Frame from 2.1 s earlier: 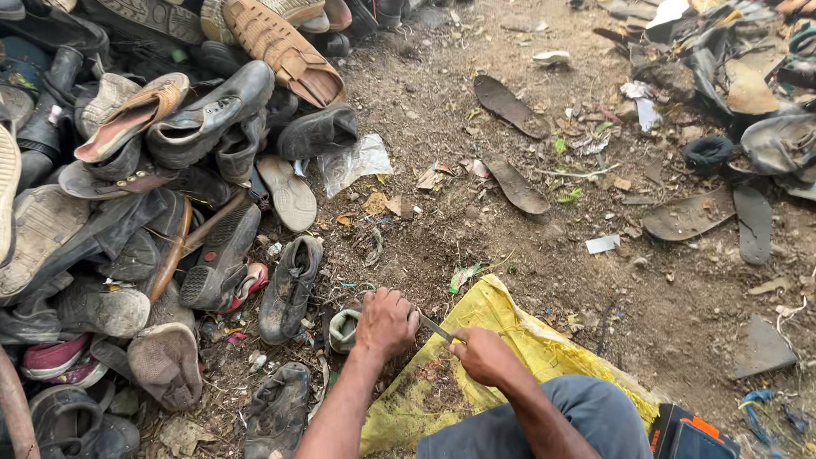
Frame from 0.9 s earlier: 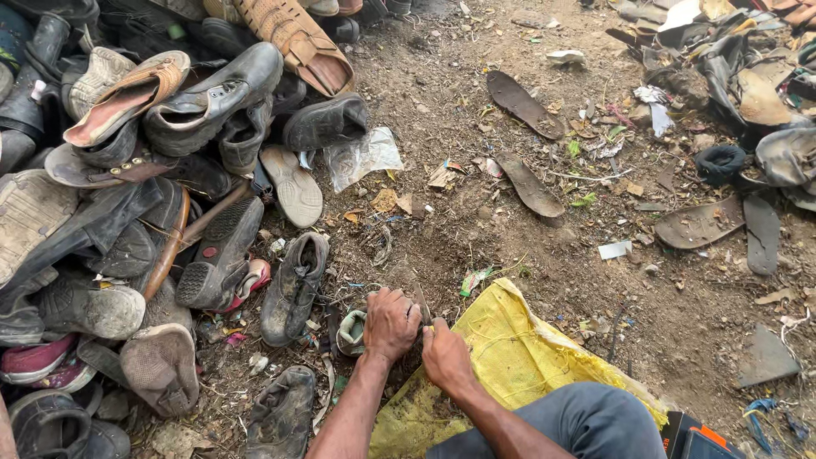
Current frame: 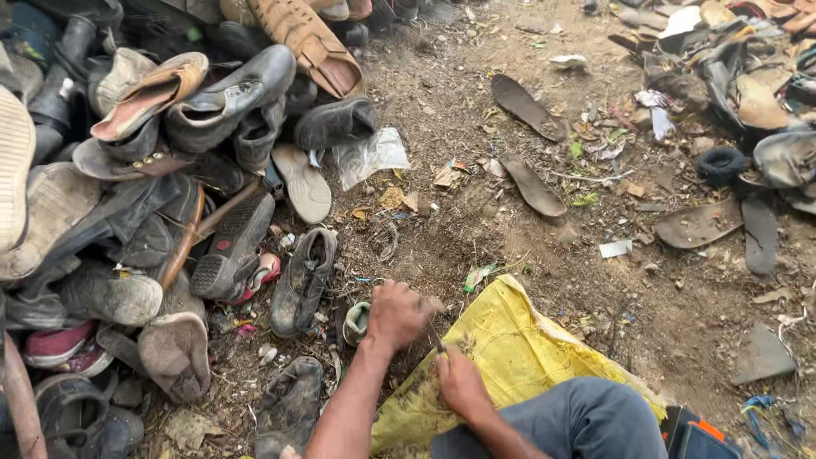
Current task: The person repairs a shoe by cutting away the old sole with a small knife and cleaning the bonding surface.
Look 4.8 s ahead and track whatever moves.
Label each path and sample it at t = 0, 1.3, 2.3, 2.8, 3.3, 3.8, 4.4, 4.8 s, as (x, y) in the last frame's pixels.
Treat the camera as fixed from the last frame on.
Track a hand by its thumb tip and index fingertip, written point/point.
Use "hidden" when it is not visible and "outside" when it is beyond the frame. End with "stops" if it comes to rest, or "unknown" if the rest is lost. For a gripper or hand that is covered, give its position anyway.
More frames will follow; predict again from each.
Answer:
small knife with yellow handle: (437, 343) (429, 362) (431, 349) (413, 305) (426, 292) (447, 283) (412, 324) (424, 346)
worn brown shoe with green-lined upper: (370, 324) (390, 328) (391, 328) (390, 329) (394, 326) (396, 320) (387, 322) (390, 324)
left hand: (428, 304)/(414, 310) (402, 283)/(401, 299) (406, 302)/(402, 312) (397, 302)/(389, 313) (414, 310)/(403, 310) (403, 306)/(398, 315) (386, 296)/(383, 313) (388, 296)/(386, 312)
right hand: (440, 358)/(442, 355) (432, 374)/(435, 378) (433, 358)/(439, 360) (420, 317)/(417, 301) (420, 316)/(420, 320) (439, 296)/(434, 299) (422, 339)/(423, 339) (434, 354)/(437, 367)

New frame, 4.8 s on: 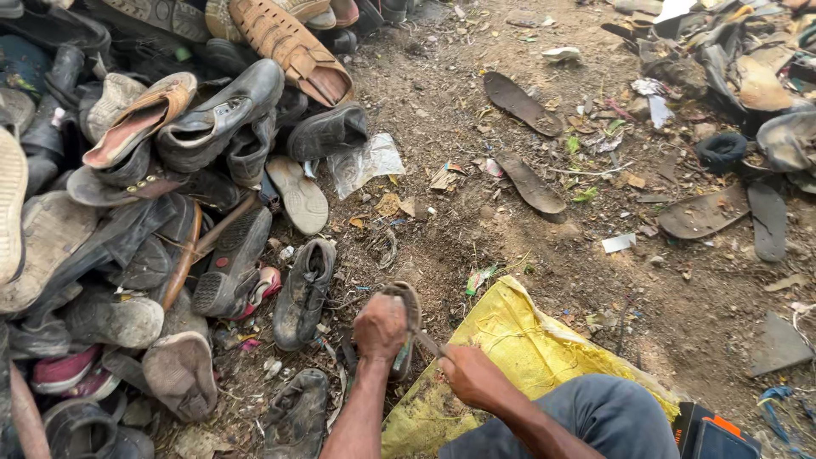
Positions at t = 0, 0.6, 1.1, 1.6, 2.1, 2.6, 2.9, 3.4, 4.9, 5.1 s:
small knife with yellow handle: (431, 346) (416, 353) (421, 375) (424, 389) (428, 373) (445, 318) (435, 319) (434, 342) (427, 360) (430, 352)
worn brown shoe with green-lined upper: (395, 325) (395, 327) (400, 327) (402, 332) (395, 322) (394, 285) (398, 287) stops
left hand: (392, 297)/(391, 313) (397, 297)/(395, 313) (396, 292)/(395, 311) (394, 295)/(394, 315) (402, 325)/(370, 309) (403, 284)/(383, 284) (409, 284)/(380, 281) (407, 272)/(385, 282) (396, 270)/(380, 280) (407, 279)/(381, 274)
right hand: (441, 354)/(445, 366) (418, 364)/(418, 361) (427, 392)/(432, 391) (428, 405)/(432, 403) (433, 389)/(437, 387) (455, 336)/(454, 336) (446, 336)/(448, 337) (441, 362)/(445, 358) (430, 376)/(432, 369) (432, 364)/(436, 357)

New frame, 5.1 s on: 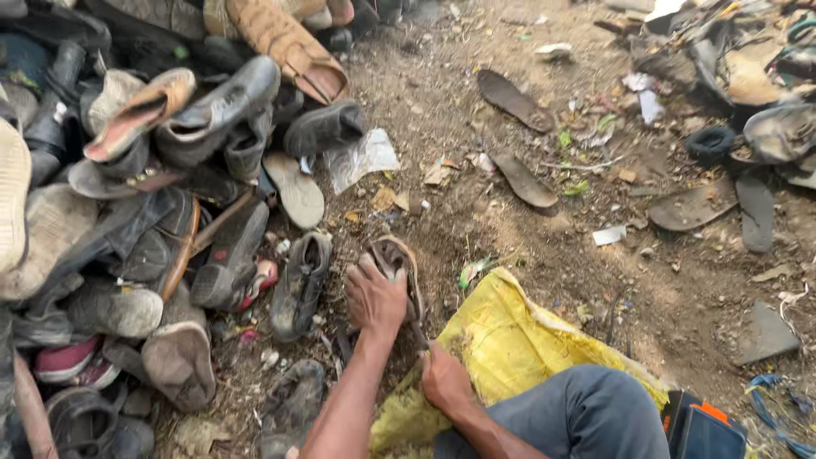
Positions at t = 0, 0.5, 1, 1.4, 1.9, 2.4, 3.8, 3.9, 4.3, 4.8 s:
small knife with yellow handle: (422, 340) (433, 323) (421, 321) (421, 336) (433, 303) (414, 321) (444, 281) (442, 281) (422, 307) (422, 316)
worn brown shoe with green-lined upper: (391, 280) (383, 276) (378, 269) (380, 275) (378, 297) (372, 312) (375, 306) (376, 306) (368, 295) (370, 298)
left hand: (400, 268)/(375, 263) (421, 294)/(411, 288) (413, 274)/(406, 282) (413, 274)/(410, 285) (398, 306)/(386, 294) (388, 320)/(387, 324) (412, 319)/(414, 322) (418, 315)/(414, 313) (403, 288)/(401, 292) (400, 288)/(398, 290)
right hand: (424, 352)/(428, 346) (440, 333)/(451, 345) (423, 335)/(431, 342) (420, 343)/(428, 351) (427, 317)/(434, 317) (410, 328)/(416, 324) (421, 299)/(434, 306) (423, 299)/(435, 307) (434, 314)/(436, 331) (425, 330)/(432, 339)

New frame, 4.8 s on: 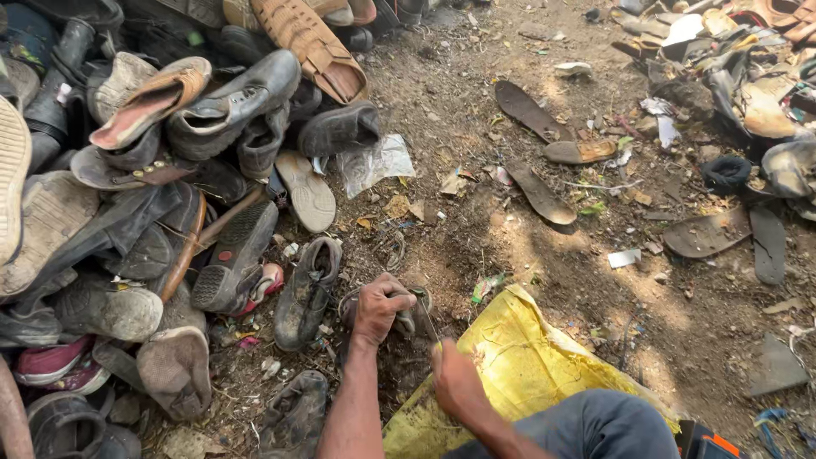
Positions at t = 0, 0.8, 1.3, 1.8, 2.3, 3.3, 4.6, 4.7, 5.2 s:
small knife with yellow handle: (431, 331) (421, 316) (427, 329) (427, 316) (419, 330) (414, 328) (421, 369) (427, 351) (424, 337)
worn brown shoe with green-lined upper: (380, 311) (397, 304) (391, 307) (395, 303) (395, 308) (388, 307) (369, 307) (371, 310) (379, 321)
left hand: (411, 302)/(409, 304) (396, 288)/(394, 291) (413, 293)/(403, 278) (409, 304)/(388, 292) (409, 301)/(390, 297) (394, 298)/(383, 300) (359, 292)/(355, 291) (369, 294)/(345, 295) (383, 302)/(378, 306)
right hand: (434, 346)/(439, 355) (424, 332)/(426, 346) (430, 337)/(432, 353) (433, 329)/(437, 343) (418, 344)/(418, 354) (417, 334)/(421, 343) (421, 379)/(427, 392) (432, 359)/(437, 375) (434, 350)/(444, 363)

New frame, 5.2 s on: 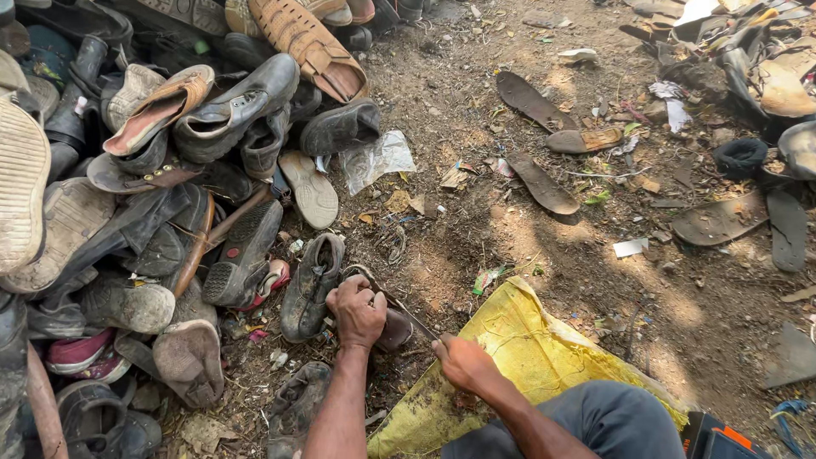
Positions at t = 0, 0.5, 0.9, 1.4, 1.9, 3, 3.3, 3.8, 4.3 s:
small knife with yellow handle: (425, 329) (416, 322) (409, 324) (423, 357) (423, 404) (423, 339) (421, 344) (436, 318) (413, 336)
worn brown shoe with green-lined upper: (379, 314) (372, 321) (371, 316) (376, 310) (380, 319) (371, 391) (369, 384) (369, 367) (372, 360)
brown shoe sole with pale rim: hidden hidden hidden hidden hidden (378, 330) (419, 343) (433, 314) (428, 299)
left hand: (383, 295)/(378, 299) (375, 305)/(371, 311) (378, 303)/(371, 307) (379, 292)/(372, 293) (378, 293)/(376, 298) (401, 377)/(370, 375) (402, 358)/(379, 326) (425, 361)/(403, 352) (410, 343)/(406, 345)
right hand: (434, 342)/(445, 355) (428, 326)/(446, 338) (418, 333)/(432, 338) (429, 375)/(442, 386) (430, 411)/(439, 423) (412, 356)/(419, 357) (435, 362)/(433, 347) (443, 340)/(440, 330) (431, 355)/(421, 336)

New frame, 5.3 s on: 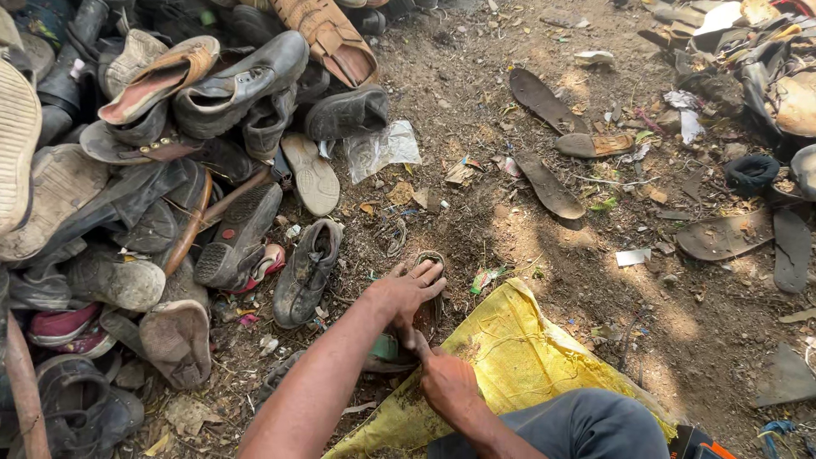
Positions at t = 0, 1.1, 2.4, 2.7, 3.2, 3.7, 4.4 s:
small knife with yellow handle: (416, 337) (420, 352) (429, 361) (439, 377) (433, 378) (451, 348) (769, 262)
worn brown shoe with green-lined upper: (386, 349) (370, 346) (375, 341) (375, 342) (356, 321) (349, 335) (810, 119)
left hand: (413, 355)/(445, 278) (393, 367)/(444, 282) (389, 364)/(442, 288) (386, 364)/(445, 292) (375, 359)/(441, 288) (372, 351)/(367, 313) (402, 313)/(385, 315)
right hand: (435, 367)/(422, 336) (447, 397)/(436, 357) (458, 410)/(444, 364) (472, 422)/(451, 379) (462, 426)/(444, 380) (443, 361)/(447, 332) (623, 261)/(634, 247)

